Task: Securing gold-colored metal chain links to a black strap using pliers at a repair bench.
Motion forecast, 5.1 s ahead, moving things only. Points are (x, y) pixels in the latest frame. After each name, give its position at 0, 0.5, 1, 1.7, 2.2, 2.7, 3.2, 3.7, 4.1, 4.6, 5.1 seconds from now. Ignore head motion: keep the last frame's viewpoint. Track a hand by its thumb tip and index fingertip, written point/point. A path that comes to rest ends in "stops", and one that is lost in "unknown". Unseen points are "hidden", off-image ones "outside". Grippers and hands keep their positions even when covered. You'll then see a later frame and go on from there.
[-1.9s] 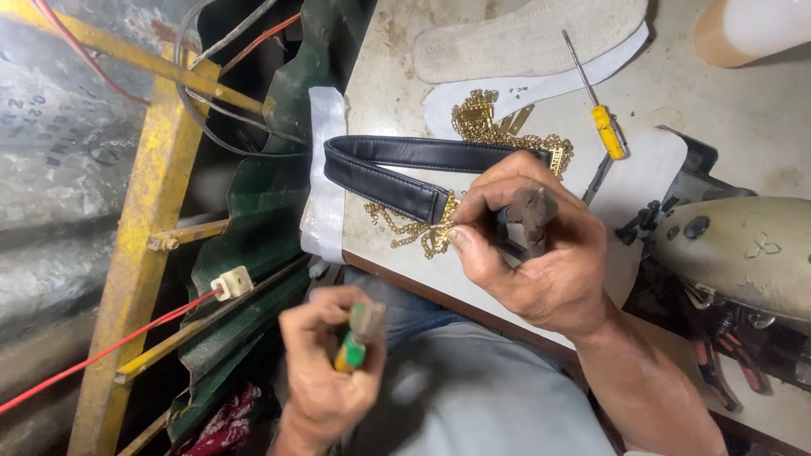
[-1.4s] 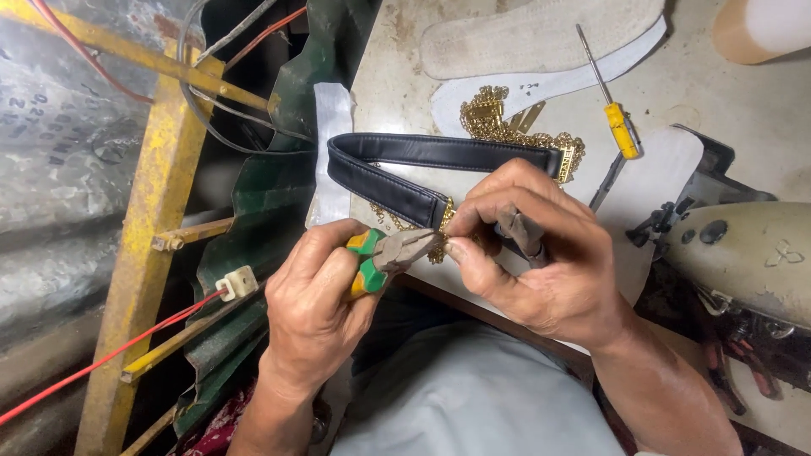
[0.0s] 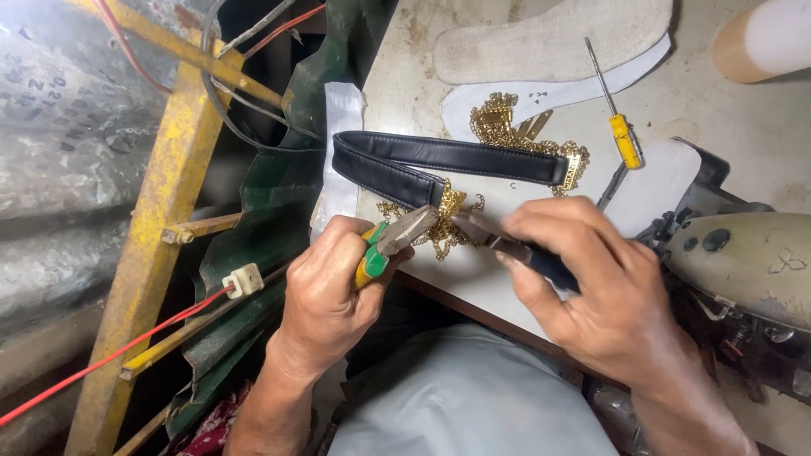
green and yellow handled pliers: (384, 247) (384, 253) (387, 253) (390, 253) (396, 255) stops
dark blue handled cutting pliers: (517, 250) (518, 269) (527, 255) (542, 264) (529, 258) (533, 250) (533, 247) (534, 249) (535, 253) (515, 260) (515, 276)
left hand: (388, 248)/(358, 273) (401, 257)/(368, 275) (405, 258)/(369, 278) (405, 258)/(373, 279) (413, 259)/(370, 283) (403, 260)/(373, 286) (402, 261)/(375, 287) (407, 262)/(377, 284) (405, 264)/(380, 287) (421, 263)/(383, 288) (381, 256)/(382, 268)
right hand: (512, 256)/(512, 229) (516, 308)/(508, 252) (548, 285)/(517, 245) (539, 276)/(523, 224) (526, 275)/(557, 278) (536, 264)/(578, 288) (544, 257)/(576, 272) (555, 252)/(583, 280) (537, 276)/(577, 276) (503, 272)/(543, 291) (500, 296)/(544, 318)

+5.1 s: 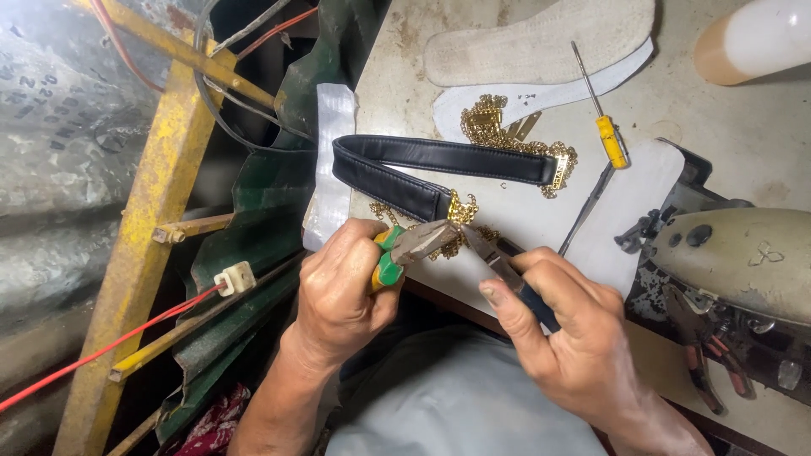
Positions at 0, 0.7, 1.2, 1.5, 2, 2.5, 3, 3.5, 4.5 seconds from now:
green and yellow handled pliers: (395, 252) (403, 248) (410, 238) (422, 247) (422, 253) (425, 260) (434, 260) (422, 271) (470, 273)
dark blue handled cutting pliers: (507, 271) (511, 261) (581, 213) (560, 197) (591, 199) (592, 187) (581, 186) (587, 187) (592, 189)
black strap with gold chain ends: (398, 176) (398, 173) (398, 170) (409, 171) (409, 175) (410, 177) (424, 180) (429, 181) (443, 184)
left hand: (374, 254)/(376, 265) (391, 253)/(392, 264) (389, 259)/(385, 266) (421, 254)/(423, 264) (429, 258)/(424, 269) (436, 265)/(420, 272) (407, 269)/(399, 282) (444, 277)/(415, 288) (467, 281)/(445, 279)
right hand: (492, 292)/(536, 312) (493, 267)/(531, 285) (537, 236)/(539, 220) (478, 247)/(521, 210) (495, 235)/(542, 204) (506, 238)/(542, 203) (512, 239)/(536, 201) (530, 236)/(548, 203) (555, 224)/(555, 196)

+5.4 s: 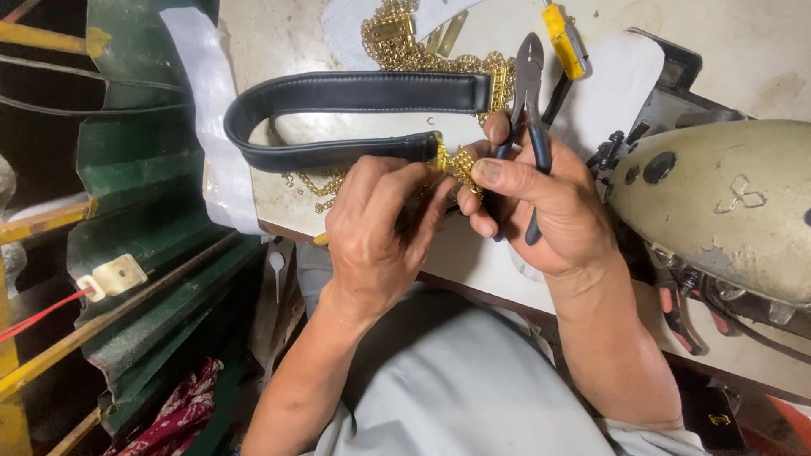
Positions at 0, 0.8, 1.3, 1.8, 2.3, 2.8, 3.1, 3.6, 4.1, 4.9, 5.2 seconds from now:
dark blue handled cutting pliers: (525, 122) (533, 122) (533, 119) (534, 120) (538, 120) (543, 123) (541, 125) (534, 130) (498, 148) (515, 156) (519, 155)
black strap with gold chain ends: (345, 124) (351, 138) (345, 134) (344, 132) (345, 129) (336, 111) (350, 110) (307, 112) (290, 121) stops
left hand: (447, 181)/(426, 172) (447, 203)/(448, 190) (438, 195)/(435, 203) (429, 198)/(429, 196) (423, 194)/(427, 202) (402, 192)/(417, 130) (404, 173)/(403, 167) (353, 209)/(338, 210) (377, 231)/(395, 194) (363, 224)/(384, 215) (357, 229)/(374, 223)
right hand: (483, 170)/(486, 138) (474, 173)/(493, 137) (469, 178)/(490, 140) (467, 180)/(488, 139) (468, 181)/(491, 145) (471, 180)/(494, 144) (465, 180)/(492, 144) (457, 187)/(483, 145) (428, 199)/(457, 159) (430, 215)/(467, 171) (431, 222)/(467, 177)

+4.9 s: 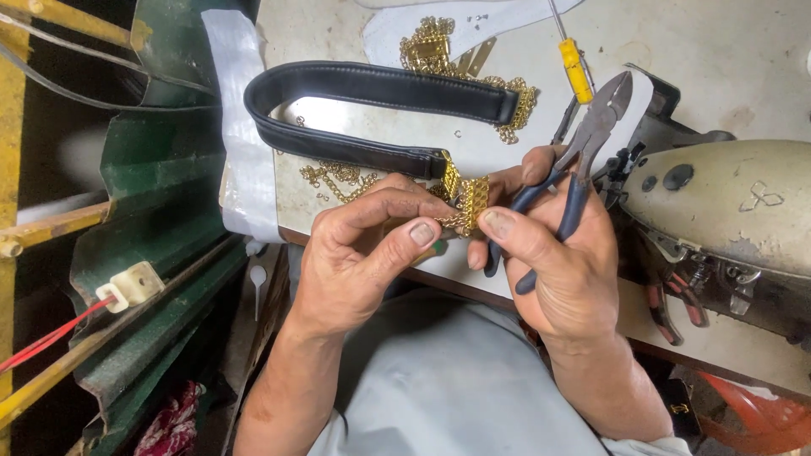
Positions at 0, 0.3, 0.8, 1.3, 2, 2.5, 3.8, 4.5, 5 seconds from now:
dark blue handled cutting pliers: (573, 165) (582, 164) (598, 171) (602, 154) (593, 130) (577, 130) (571, 136) (575, 140) (565, 155)
black strap with gold chain ends: (362, 124) (370, 122) (373, 125) (341, 109) (278, 88) (264, 84) (253, 95) (268, 98) (301, 110)
left hand: (431, 226)/(446, 218) (437, 229)/(447, 224) (424, 236)/(437, 233) (382, 230)/(403, 218) (320, 212)/(345, 188) (298, 211)/(325, 186) (276, 226)/(314, 213) (302, 235)/(320, 219) (329, 236)/(353, 221)
right hand: (490, 217)/(521, 178) (497, 223)/(526, 183) (493, 239)/(532, 192) (467, 226)/(524, 178) (429, 203)/(498, 147) (412, 198)/(486, 140) (404, 215)/(477, 147) (416, 212)/(487, 152) (414, 232)/(484, 176)

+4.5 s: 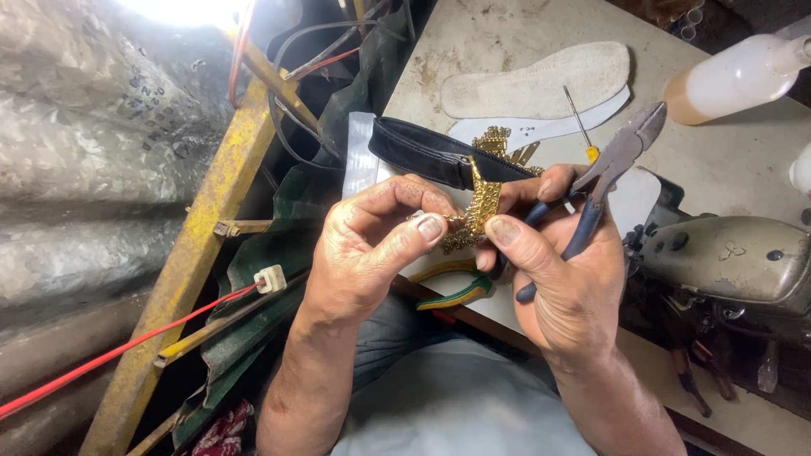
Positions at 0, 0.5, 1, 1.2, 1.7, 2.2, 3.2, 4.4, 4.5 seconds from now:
dark blue handled cutting pliers: (593, 187) (589, 200) (590, 241) (586, 241) (576, 259) (602, 241) (598, 197) (585, 193) (587, 194)
black strap with gold chain ends: (430, 153) (440, 162) (451, 161) (453, 160) (453, 162) (449, 163) (451, 162) (442, 165) (442, 164)
left hand: (439, 223)/(446, 218) (452, 226)/(461, 223) (465, 230)/(472, 230) (466, 227)/(474, 229) (474, 228)/(477, 229) (476, 239)/(476, 225) (484, 244)/(492, 229) (482, 251)/(482, 236) (482, 251)/(482, 236)
right hand: (497, 224)/(541, 194) (490, 243)/(538, 211) (497, 237)/(539, 235) (497, 237)/(552, 236) (492, 239)/(544, 241) (500, 239)/(552, 236) (509, 242)/(550, 215) (505, 241)/(536, 214) (505, 242)/(537, 214)

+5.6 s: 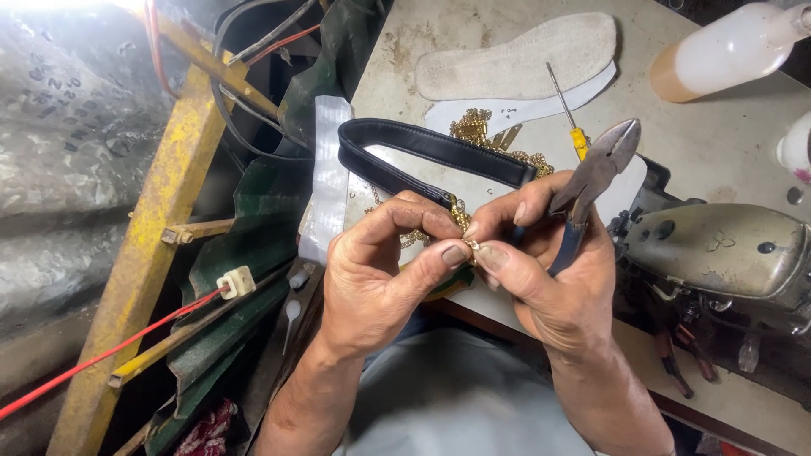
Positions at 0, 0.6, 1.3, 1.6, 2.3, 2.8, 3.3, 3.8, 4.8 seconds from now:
dark blue handled cutting pliers: (580, 196) (578, 192) (572, 195) (578, 205) (586, 215) (575, 219) (579, 227) (556, 187) (463, 130)
black strap with gold chain ends: (412, 153) (410, 152) (410, 154) (410, 154) (409, 157) (407, 157) (412, 161) (411, 142) (409, 110)
left hand: (459, 247)/(451, 237) (458, 243)/(451, 231) (458, 251)/(448, 237) (456, 257)/(446, 245) (466, 264)/(464, 253) (451, 265)/(451, 247) (439, 267)/(444, 259) (419, 224)/(414, 221) (369, 158)/(374, 161)
right hand: (482, 249)/(525, 216) (485, 243)/(525, 213) (481, 247)/(521, 216) (477, 257)/(524, 222) (487, 250)/(531, 232) (473, 253)/(519, 232) (468, 256)/(517, 237) (449, 221)/(498, 192) (416, 162)/(413, 146)

